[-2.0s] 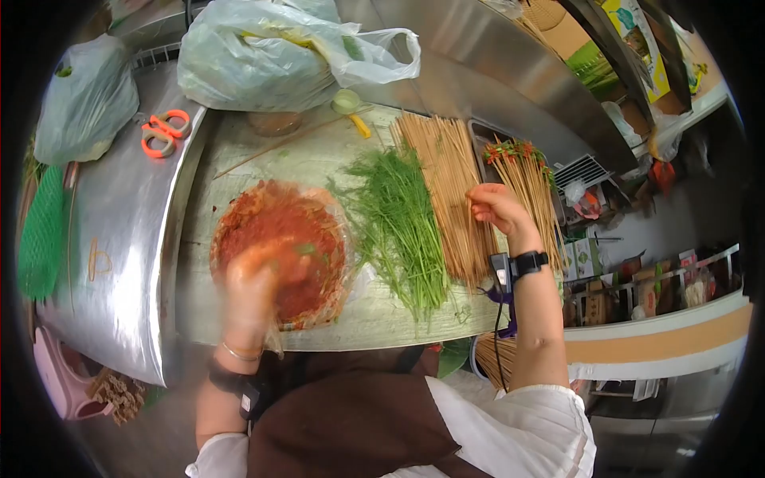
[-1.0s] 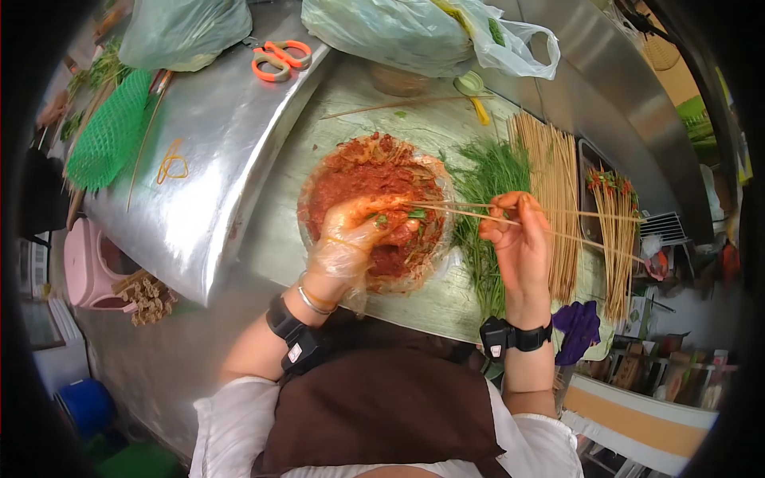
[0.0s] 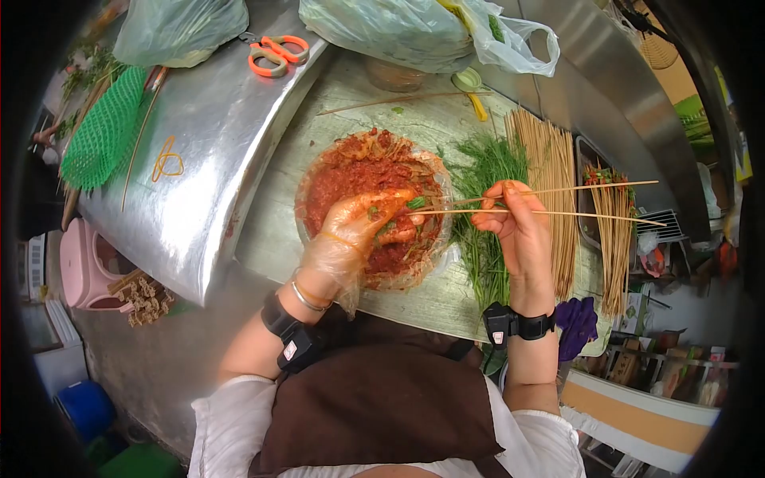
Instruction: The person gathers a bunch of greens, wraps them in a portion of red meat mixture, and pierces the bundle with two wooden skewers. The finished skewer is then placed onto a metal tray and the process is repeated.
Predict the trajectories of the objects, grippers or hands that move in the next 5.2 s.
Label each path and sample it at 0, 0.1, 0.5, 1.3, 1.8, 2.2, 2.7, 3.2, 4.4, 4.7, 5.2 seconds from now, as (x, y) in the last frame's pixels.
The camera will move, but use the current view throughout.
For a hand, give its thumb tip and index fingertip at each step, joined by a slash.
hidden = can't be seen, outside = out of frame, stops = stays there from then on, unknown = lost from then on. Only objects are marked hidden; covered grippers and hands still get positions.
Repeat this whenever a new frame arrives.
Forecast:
greens wrapped in red meat: (414, 204) (414, 204) (410, 202) (382, 177) (397, 187) hidden hidden hidden hidden hidden hidden
pair of wooden skewers: (532, 203) (532, 203) (536, 200) (502, 296) (498, 322) (551, 271) (609, 240) hidden hidden hidden hidden
small bunch of greens: hidden hidden hidden hidden hidden hidden hidden hidden (542, 218) (515, 228) (505, 234)
left hand: (387, 208)/(405, 192) (393, 208)/(408, 194) (389, 206)/(405, 194) (362, 188)/(374, 171) (368, 194)/(379, 175) (365, 168)/(365, 139) (357, 193)/(360, 154) (363, 201)/(372, 167) (361, 207)/(374, 173) (358, 199)/(371, 173) (379, 204)/(383, 182)
right hand: (515, 184)/(495, 191) (515, 184)/(494, 191) (517, 182)/(496, 188) (461, 256)/(448, 243) (423, 239)/(417, 228) (554, 267)/(545, 253) (620, 233)/(613, 224) (519, 222)/(521, 217) (545, 208)/(539, 201) (527, 215)/(521, 206) (518, 226)/(511, 218)

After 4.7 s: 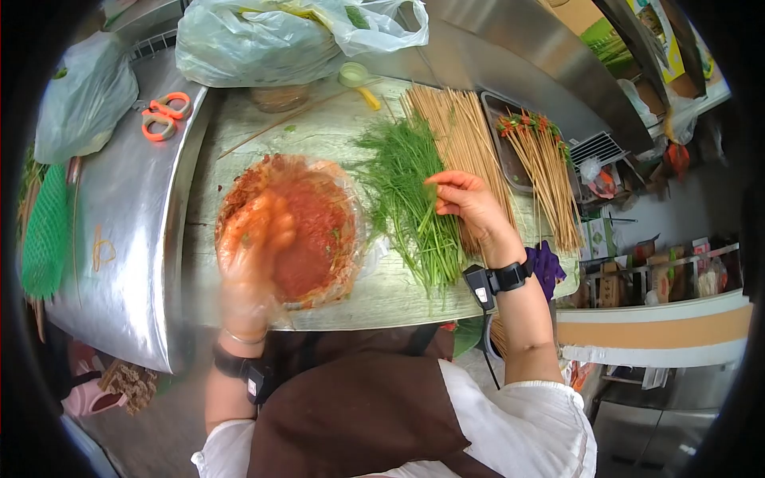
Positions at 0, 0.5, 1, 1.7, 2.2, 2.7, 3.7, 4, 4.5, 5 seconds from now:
small bunch of greens: (430, 203) (416, 214) (384, 244) (343, 241) (326, 225) (334, 207) (372, 205) stops
portion of red meat mixture: hidden hidden hidden hidden hidden hidden hidden (260, 224) (270, 209) (285, 205)
left hand: (256, 232)/(264, 202) (278, 229)/(279, 206) (345, 253)/(355, 225) (311, 236)/(314, 225) (296, 225)/(303, 215) (278, 207)/(284, 191) (274, 234)/(262, 233) (258, 229)/(257, 226) (262, 213)/(267, 205) (280, 213)/(280, 198)
right hand: (438, 186)/(431, 180) (425, 202)/(417, 196) (402, 225)/(400, 220) (362, 232)/(358, 206) (340, 234)/(338, 214) (359, 207)/(358, 195) (391, 200)/(391, 191) stops

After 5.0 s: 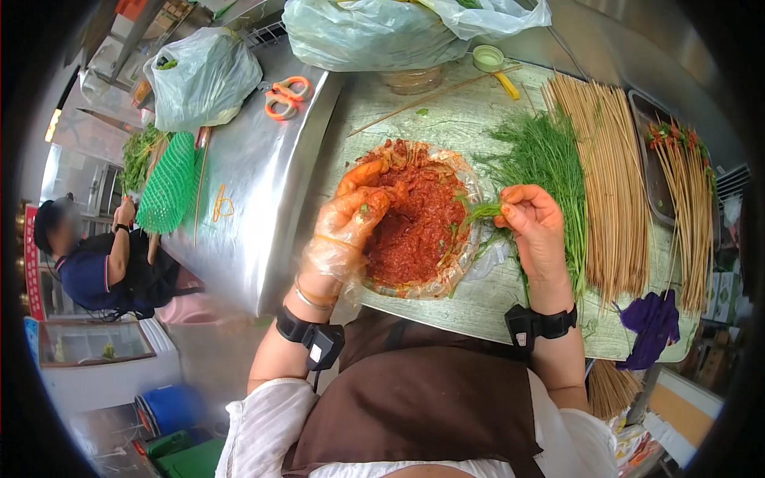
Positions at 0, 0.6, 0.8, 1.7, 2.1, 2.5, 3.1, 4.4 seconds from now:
small bunch of greens: (485, 212) (405, 246) (402, 236) (418, 221) (412, 214) (388, 182) (417, 213) (394, 190)
portion of red meat mixture: (391, 195) (407, 229) (400, 247) (407, 226) (400, 220) (379, 191) (406, 219) (391, 203)
pair of wooden skewers: hidden hidden hidden hidden (634, 155) (522, 202) (532, 226) (543, 241)
left hand: (383, 203)/(389, 186) (391, 224)/(403, 217) (403, 242)/(417, 224) (392, 231)/(409, 210) (384, 225)/(400, 203) (367, 203)/(374, 183) (394, 221)/(408, 204) (370, 209)/(388, 191)
right hand: (508, 209)/(511, 198) (433, 248)/(434, 239) (426, 240)/(429, 233) (621, 190)/(624, 198) (630, 167)/(627, 172) (513, 208)/(513, 194) (516, 202)/(490, 210) (524, 205)/(494, 216)

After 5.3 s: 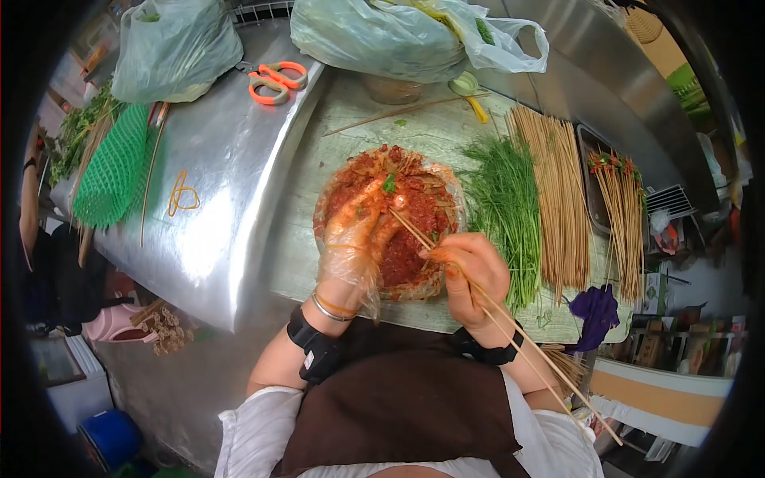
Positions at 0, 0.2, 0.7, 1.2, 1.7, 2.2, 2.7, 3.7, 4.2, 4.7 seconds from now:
pair of wooden skewers: (496, 317) (494, 325) (552, 263) (626, 220) hidden hidden hidden hidden hidden hidden
small bunch of greens: hidden hidden hidden hidden hidden hidden hidden (504, 231) (499, 227) (532, 219)
left hand: (372, 204)/(376, 184) (375, 207)/(380, 186) (380, 198)/(375, 160) (370, 205)/(365, 174) (387, 214)/(382, 181) (386, 211)/(385, 183) (384, 215)/(387, 188) (379, 216)/(386, 189) (378, 213)/(386, 189) (382, 211)/(389, 189)
right hand: (444, 263)/(438, 251) (428, 254)/(427, 243) (552, 264)/(544, 251) (639, 218)/(633, 209) (555, 217)/(552, 213) (543, 211)/(543, 212) (547, 203)/(543, 201) (509, 226)/(503, 226) (497, 237)/(498, 226) (534, 224)/(538, 210)

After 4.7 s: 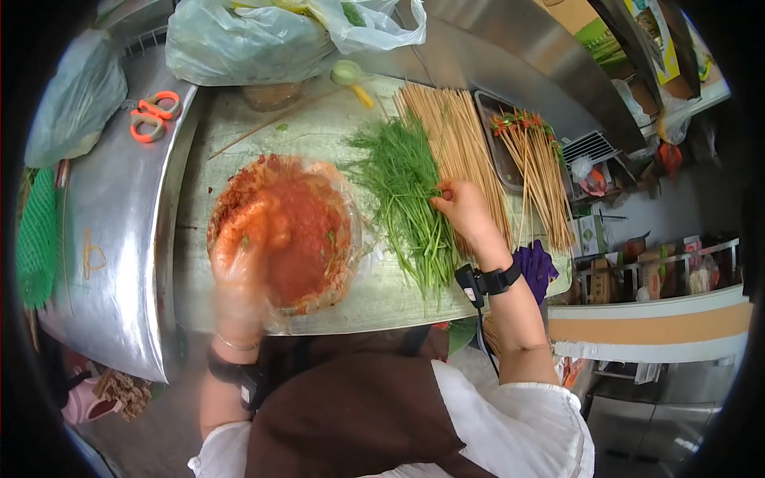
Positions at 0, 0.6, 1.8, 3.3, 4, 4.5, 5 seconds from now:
small bunch of greens: (435, 195) (409, 217) (352, 234) (346, 186) (363, 190) (358, 194) (349, 203)
portion of red meat mixture: hidden hidden hidden hidden hidden (249, 230) (261, 218)
left hand: (258, 229)/(264, 204) (260, 231)/(267, 207) (340, 264)/(344, 251) (233, 229)/(223, 201) (253, 244)/(251, 238) (246, 240)/(241, 227) (261, 218)/(259, 201)
right hand: (437, 200)/(440, 185) (439, 196)/(420, 198) (363, 237)/(359, 225) (367, 192)/(364, 179) (381, 195)/(381, 186) (377, 197)/(376, 188) (368, 207)/(369, 195)

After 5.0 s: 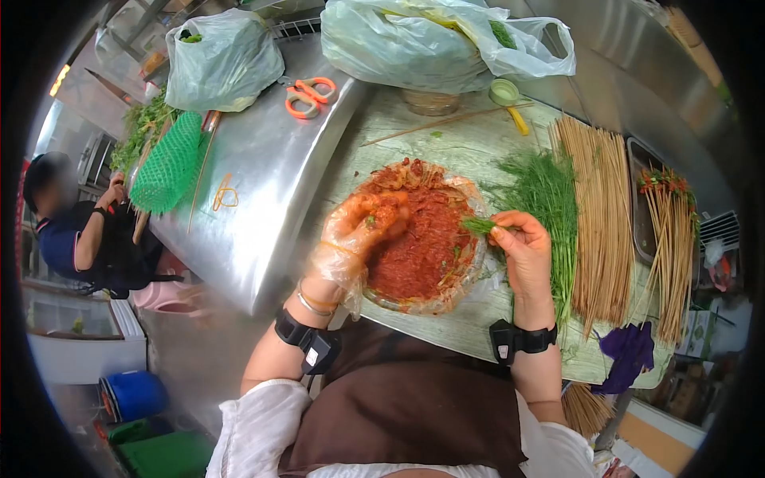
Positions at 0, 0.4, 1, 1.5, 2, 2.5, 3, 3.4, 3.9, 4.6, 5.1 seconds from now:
small bunch of greens: (479, 225) (429, 257) (433, 232) (434, 235) (415, 214) (413, 208) (430, 221) (428, 217) (422, 223) (398, 193) (391, 191)
portion of red meat mixture: (391, 214) (417, 239) (422, 240) (419, 238) (401, 221) (402, 217) (417, 231) (417, 226) (409, 229) (393, 207) (388, 206)
pair of wooden skewers: hidden hidden hidden hidden (601, 201) (494, 271) (531, 221) (542, 215) (541, 216) (478, 299) (466, 325)
left hand: (391, 214)/(394, 198) (388, 232)/(397, 222) (403, 240)/(408, 228) (404, 239)/(411, 228) (388, 226)/(391, 212) (387, 219)/(393, 203) (402, 233)/(412, 216) (394, 234)/(406, 216) (394, 230)/(410, 218) (374, 215)/(383, 202) (370, 213)/(378, 198)
right hand: (496, 234)/(500, 223) (455, 262)/(457, 250) (460, 235)/(462, 217) (604, 229)/(613, 231) (596, 205)/(590, 203) (460, 252)/(446, 253) (525, 199)/(502, 209) (520, 192)/(500, 204) (518, 194)/(498, 205) (450, 266)/(443, 258) (419, 264)/(418, 253)

